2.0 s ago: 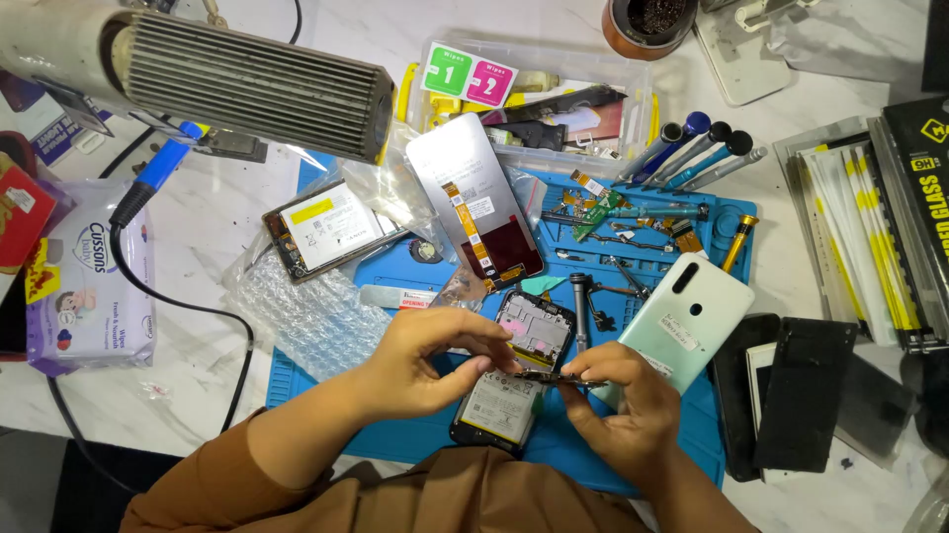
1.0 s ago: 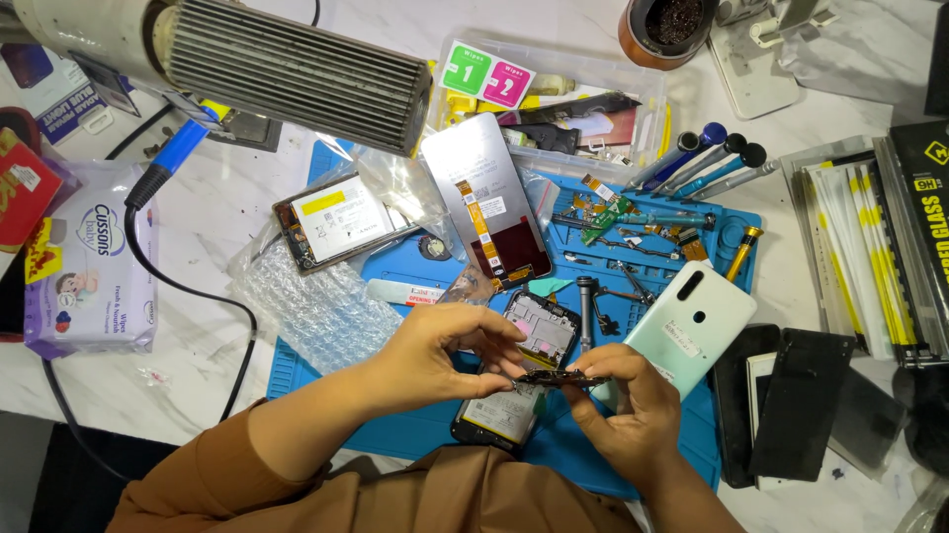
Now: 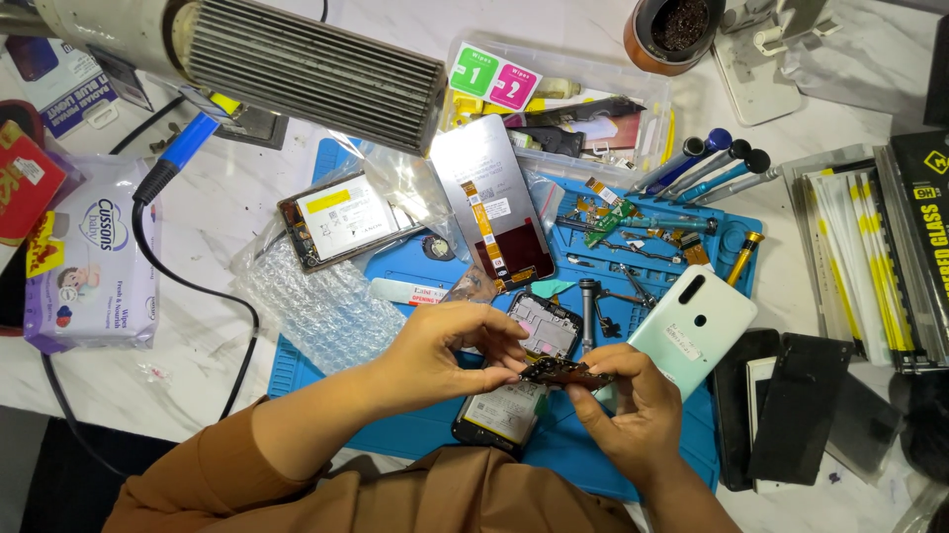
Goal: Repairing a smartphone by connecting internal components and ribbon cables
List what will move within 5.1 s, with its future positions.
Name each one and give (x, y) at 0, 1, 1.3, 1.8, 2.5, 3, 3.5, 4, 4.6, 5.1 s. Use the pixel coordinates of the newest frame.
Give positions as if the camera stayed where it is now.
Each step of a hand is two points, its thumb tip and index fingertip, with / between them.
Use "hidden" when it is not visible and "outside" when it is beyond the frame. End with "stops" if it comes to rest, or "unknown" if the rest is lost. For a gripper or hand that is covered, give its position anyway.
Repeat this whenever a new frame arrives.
smartphone motherboard with copper shielding: (566, 373) (563, 369) (563, 362) (568, 357) (572, 356) (574, 356) (575, 357) (572, 357) stops
left hand: (516, 377)/(525, 337) (514, 367)/(520, 343) (514, 360)/(522, 340) (490, 361)/(481, 352) (503, 383)/(497, 380) (504, 443)/(504, 441) (494, 344)/(501, 345) (491, 343)/(494, 346) (486, 354)/(500, 343) (487, 357)/(484, 346)

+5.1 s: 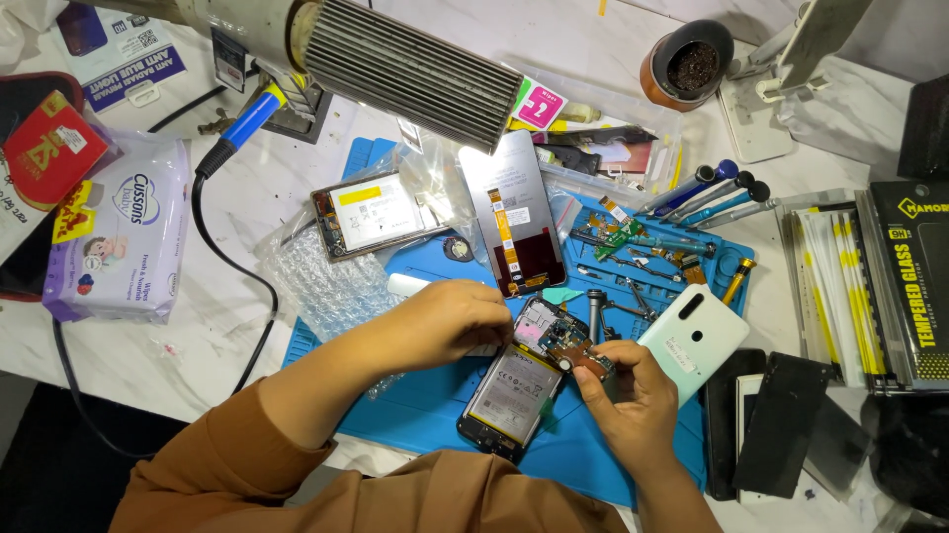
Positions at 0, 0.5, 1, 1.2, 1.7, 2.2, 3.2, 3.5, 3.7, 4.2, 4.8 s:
smartphone motherboard with copper shielding: (577, 352) (576, 352) (572, 353) (565, 354) (550, 350) (553, 340) stops
left hand: (503, 350)/(500, 340) (495, 348)/(509, 337) (497, 339)/(511, 338) (512, 340)/(515, 336) (498, 338)/(518, 321) (493, 334)/(524, 312) (504, 329)/(498, 326) (505, 341)/(503, 336) stops
right hand: (580, 372)/(598, 363) (580, 369)/(596, 361) (577, 371)/(596, 362) (571, 371)/(587, 360) (560, 367)/(577, 349) (563, 361)/(583, 344) (559, 361)/(589, 329) (559, 360)/(588, 330) (560, 360)/(588, 330) (556, 362)/(581, 334) (550, 368)/(572, 341)

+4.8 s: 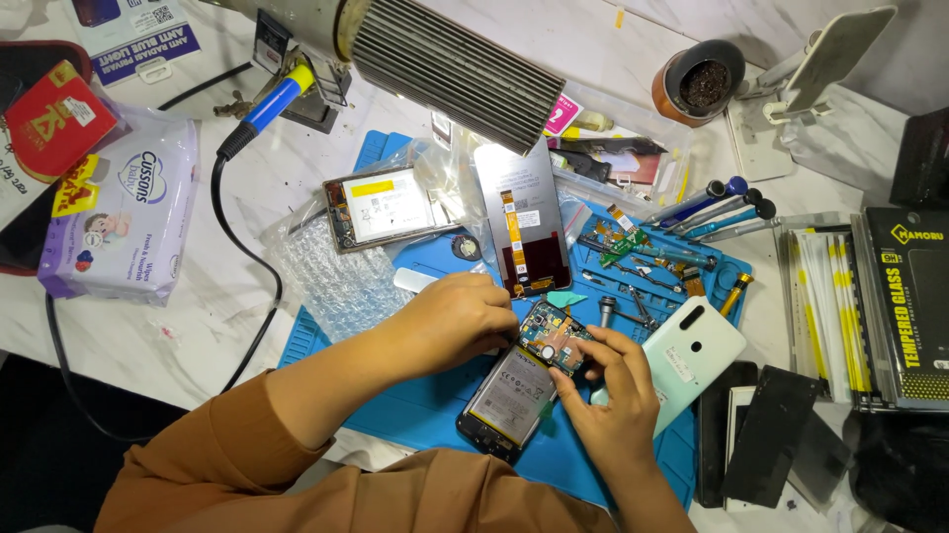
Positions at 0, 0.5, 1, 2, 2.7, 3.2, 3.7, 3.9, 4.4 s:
smartphone motherboard with copper shielding: (556, 338) (559, 338) (558, 337) (558, 339) (559, 338) (560, 337) (565, 335) (572, 333) (574, 331)
left hand: (507, 344)/(508, 334) (507, 341)/(508, 333) (507, 342)/(507, 335) (509, 341)/(505, 336) (508, 340)/(502, 333) (509, 343)/(505, 334) (516, 343)/(518, 329) (521, 336)/(513, 325) (533, 330)/(537, 329)

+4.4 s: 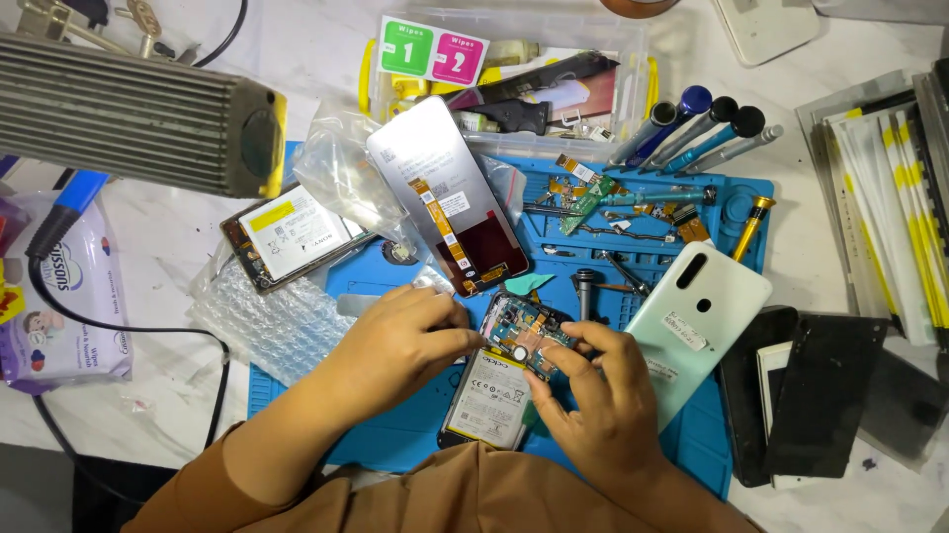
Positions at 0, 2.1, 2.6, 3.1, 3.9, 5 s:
smartphone motherboard with copper shielding: (526, 333) hidden hidden (506, 350) (500, 368) (506, 356)
left hand: (473, 345)/(481, 341) (487, 338)/(506, 317) (475, 344)/(473, 337) (462, 365)/(454, 352) (449, 381)/(434, 379) (453, 356)/(450, 357)

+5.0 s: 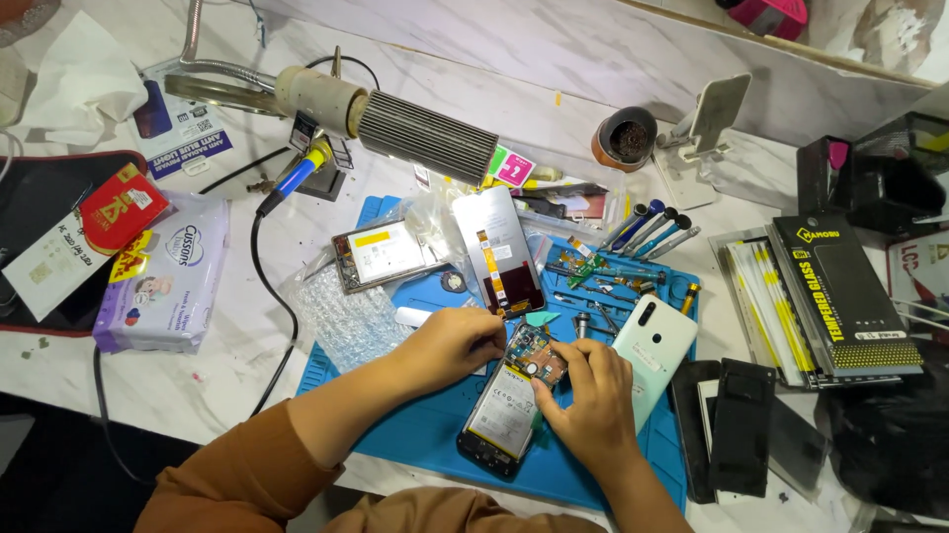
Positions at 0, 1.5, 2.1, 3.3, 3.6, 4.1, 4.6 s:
smartphone motherboard with copper shielding: (535, 357) (527, 380) (533, 377) (534, 379) (535, 379) (535, 379) (541, 362)
left hand: (497, 353)/(497, 350) (509, 350)/(513, 351) (517, 351)/(513, 354) (523, 349)/(527, 349) (525, 352)/(530, 351) (531, 360)/(530, 357) (508, 336)/(518, 335)
right hand: (536, 384)/(556, 345) (547, 397)/(544, 389) (543, 394)/(546, 388) (543, 396)/(548, 395) (543, 398)/(549, 395) (546, 396)/(551, 395) (560, 381)/(563, 375)

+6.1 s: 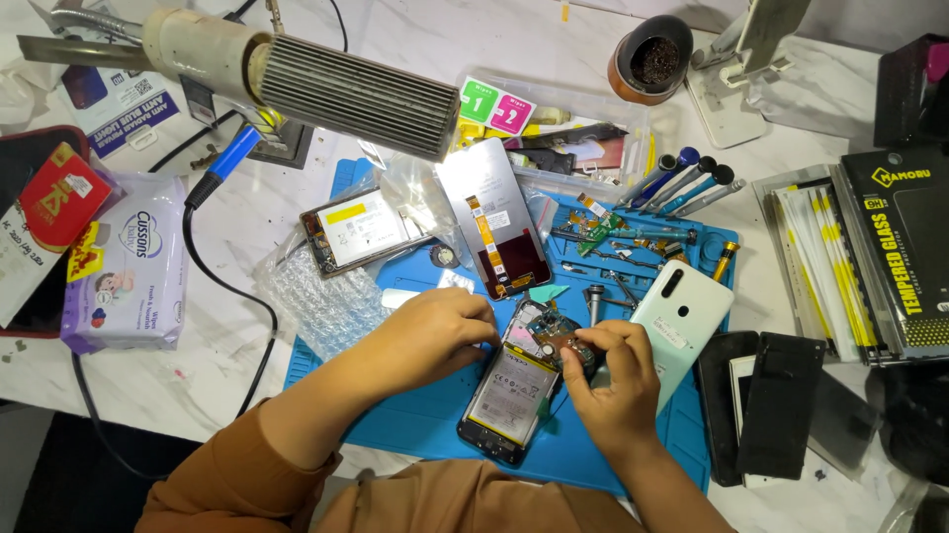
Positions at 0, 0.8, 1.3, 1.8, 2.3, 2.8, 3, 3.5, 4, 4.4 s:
smartphone motherboard with copper shielding: (562, 341) (551, 336) (532, 340) (517, 328) (526, 310) (523, 310) (518, 309) (513, 311) stops
left hand: (483, 352)/(496, 344) (485, 364)/(481, 354) (480, 353)/(478, 346) (480, 344)/(478, 337) (483, 334)/(475, 321) (470, 328)/(474, 330) (478, 331)/(471, 333) (480, 344)/(477, 346) (481, 333)/(469, 335) (482, 336)/(473, 339)
right hand: (568, 350)/(583, 334) (561, 349)/(569, 333) (526, 377)/(530, 353) (499, 345)/(503, 342) (515, 334)/(519, 331) (515, 330)/(521, 336) (510, 329)/(516, 335) (504, 333)/(509, 337) stops

